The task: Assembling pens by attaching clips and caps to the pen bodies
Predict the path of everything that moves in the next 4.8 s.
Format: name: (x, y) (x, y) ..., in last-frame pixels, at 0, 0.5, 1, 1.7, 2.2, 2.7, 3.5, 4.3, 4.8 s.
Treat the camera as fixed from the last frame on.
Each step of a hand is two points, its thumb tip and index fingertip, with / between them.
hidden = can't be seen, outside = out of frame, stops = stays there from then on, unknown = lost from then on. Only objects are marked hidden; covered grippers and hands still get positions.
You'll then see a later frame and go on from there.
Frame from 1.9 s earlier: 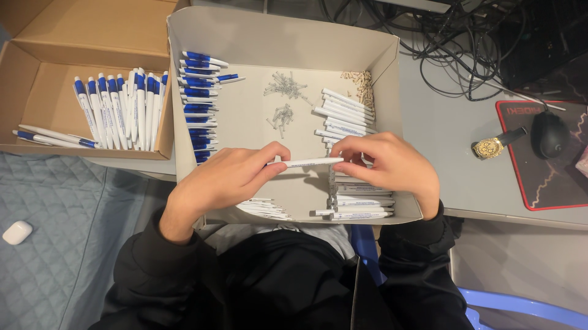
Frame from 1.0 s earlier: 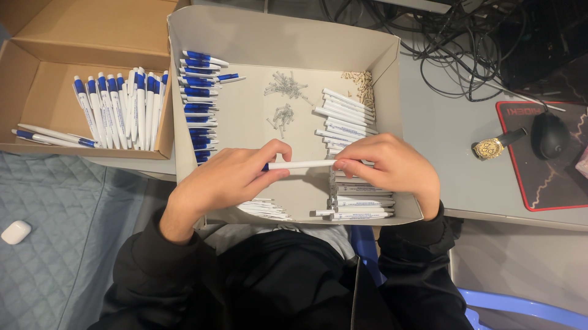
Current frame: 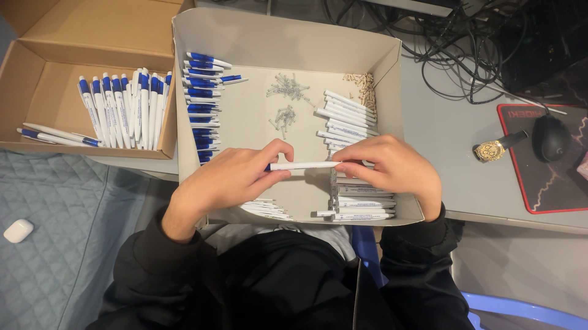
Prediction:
white pen with blue cap: (296, 166) (295, 152) (168, 78) (139, 95) hidden hidden hidden hidden hidden
thin white ink refill: hidden hidden hidden hidden hidden hidden (248, 200) (282, 113) (284, 110)
left hand: (285, 176)/(287, 160) (278, 156)/(285, 143) (165, 68)/(152, 62) (148, 79)/(133, 64) (160, 86)/(133, 67) (229, 131)/(236, 125) (237, 201)/(241, 200) (263, 124)/(265, 118) (271, 122)/(262, 122)
right hand: (340, 163)/(330, 167) (346, 157)/(343, 170) stops

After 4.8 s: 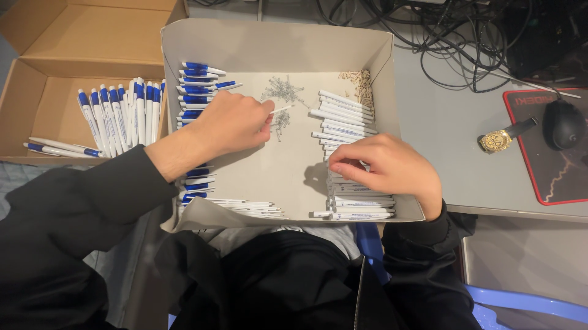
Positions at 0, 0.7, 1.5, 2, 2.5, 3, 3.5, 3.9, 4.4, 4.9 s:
thin white ink refill: (278, 110) (279, 92) (271, 88) (260, 83) (275, 84) (334, 159) (335, 158) (317, 148) (319, 152) (327, 167)
left hand: (265, 123)/(257, 124) (269, 116)/(263, 113) (264, 105)/(258, 107) (251, 103)/(243, 103) (270, 107)/(261, 106) (315, 160)/(309, 159) (325, 163)/(322, 155) (294, 152)/(294, 154) (295, 155)/(295, 157) (307, 166)/(307, 165)
right hand: (337, 164)/(336, 171) (337, 164)/(335, 170) (337, 164)/(336, 172) (338, 165)/(337, 172) (338, 162)/(336, 169) (339, 163)/(344, 171) (343, 159)/(342, 167) (354, 144)/(343, 149) (349, 149)/(337, 153) (333, 166)/(330, 167)

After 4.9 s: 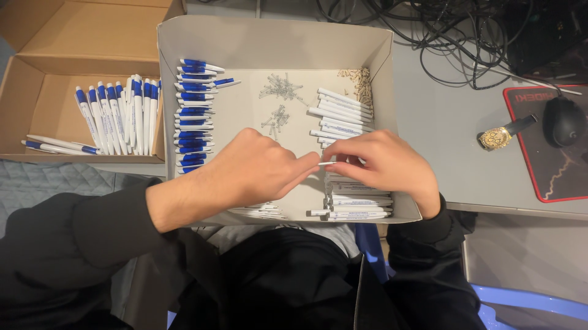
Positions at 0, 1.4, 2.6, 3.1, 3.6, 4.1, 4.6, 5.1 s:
thin white ink refill: (324, 164) (306, 155) hidden hidden hidden hidden hidden hidden
white pen barrel: hidden (334, 161) (299, 146) (281, 150) (279, 157) (280, 158) stops
left hand: (304, 163)/(304, 162) (283, 155)/(285, 156) (276, 146)/(282, 139) (263, 143)/(278, 142) (262, 149)/(263, 153) (270, 152)/(262, 159) (272, 156)/(262, 160) (278, 157)/(269, 157)
right hand: (330, 163)/(327, 163) (331, 166)/(323, 152) (376, 57)/(369, 65) (361, 74)/(355, 84) (368, 75)/(365, 83) (367, 78)/(364, 86) (366, 74)/(365, 79) (374, 80)/(365, 94)

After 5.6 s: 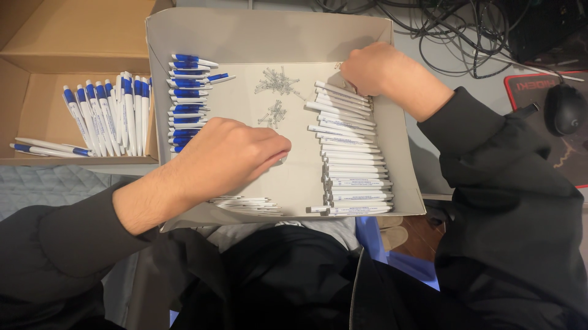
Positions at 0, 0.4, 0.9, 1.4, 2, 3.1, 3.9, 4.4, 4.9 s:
small beige pen plunger: hidden hidden hidden (345, 62) hidden (287, 145) hidden hidden hidden
left hand: (281, 153)/(271, 155) (281, 153)/(270, 154) (280, 152)/(275, 150) (279, 151)/(274, 148) (280, 149)/(280, 150) (277, 151)/(274, 141) (226, 136)/(233, 128) (171, 106)/(183, 116) (199, 105)/(196, 100)
right hand: (374, 77)/(371, 84) (360, 78)/(366, 84) (347, 74)/(362, 73) (345, 58)/(365, 68) (330, 83)/(314, 75) (298, 143)/(299, 147) (293, 150)/(288, 148) (297, 154)/(291, 149) (294, 159)/(290, 157)

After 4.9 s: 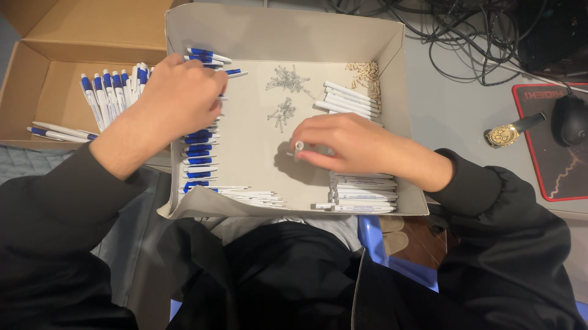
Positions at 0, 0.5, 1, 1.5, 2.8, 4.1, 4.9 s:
white pen barrel: (299, 149) (313, 127) (313, 129) (317, 138) (306, 145) (303, 148) (303, 152)
blue pen cap with white clip: (218, 98) (260, 107) (272, 120) (275, 136) (260, 151) (253, 153) (256, 156)
left hand: (209, 98)/(207, 93) (262, 109)/(273, 106) (269, 123)/(281, 120) (281, 140)/(293, 136) (261, 150)/(282, 150) (272, 163)/(286, 150) (274, 161)/(281, 154)
right hand: (300, 154)/(297, 152) (305, 131)/(306, 128) (304, 133)/(302, 130) (301, 142)/(295, 139) (342, 150)/(333, 142) (337, 148)/(330, 150) (338, 148)/(336, 162)

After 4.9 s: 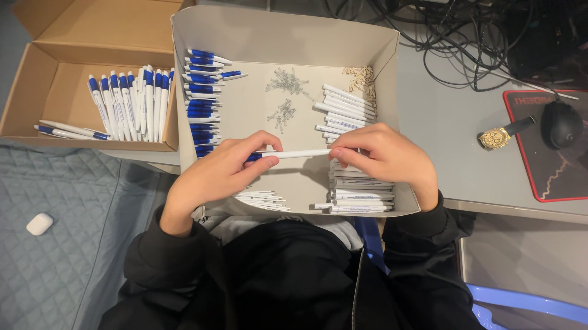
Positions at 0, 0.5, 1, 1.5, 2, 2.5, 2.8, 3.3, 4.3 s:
left hand: (273, 162)/(279, 155) (269, 151)/(277, 159) (271, 146)/(278, 158) (277, 167)/(283, 150) (277, 165)/(284, 154) (276, 163)/(285, 153) (274, 156)/(284, 158) (281, 165)/(285, 159) (280, 169)/(286, 158)
right hand: (334, 150)/(332, 163) (337, 153)/(328, 148) (336, 150)/(325, 151) (337, 150)/(328, 157) (337, 149)/(331, 162) (336, 156)/(326, 146) (338, 156)/(330, 147) (336, 153)/(332, 158) (335, 153)/(333, 160)

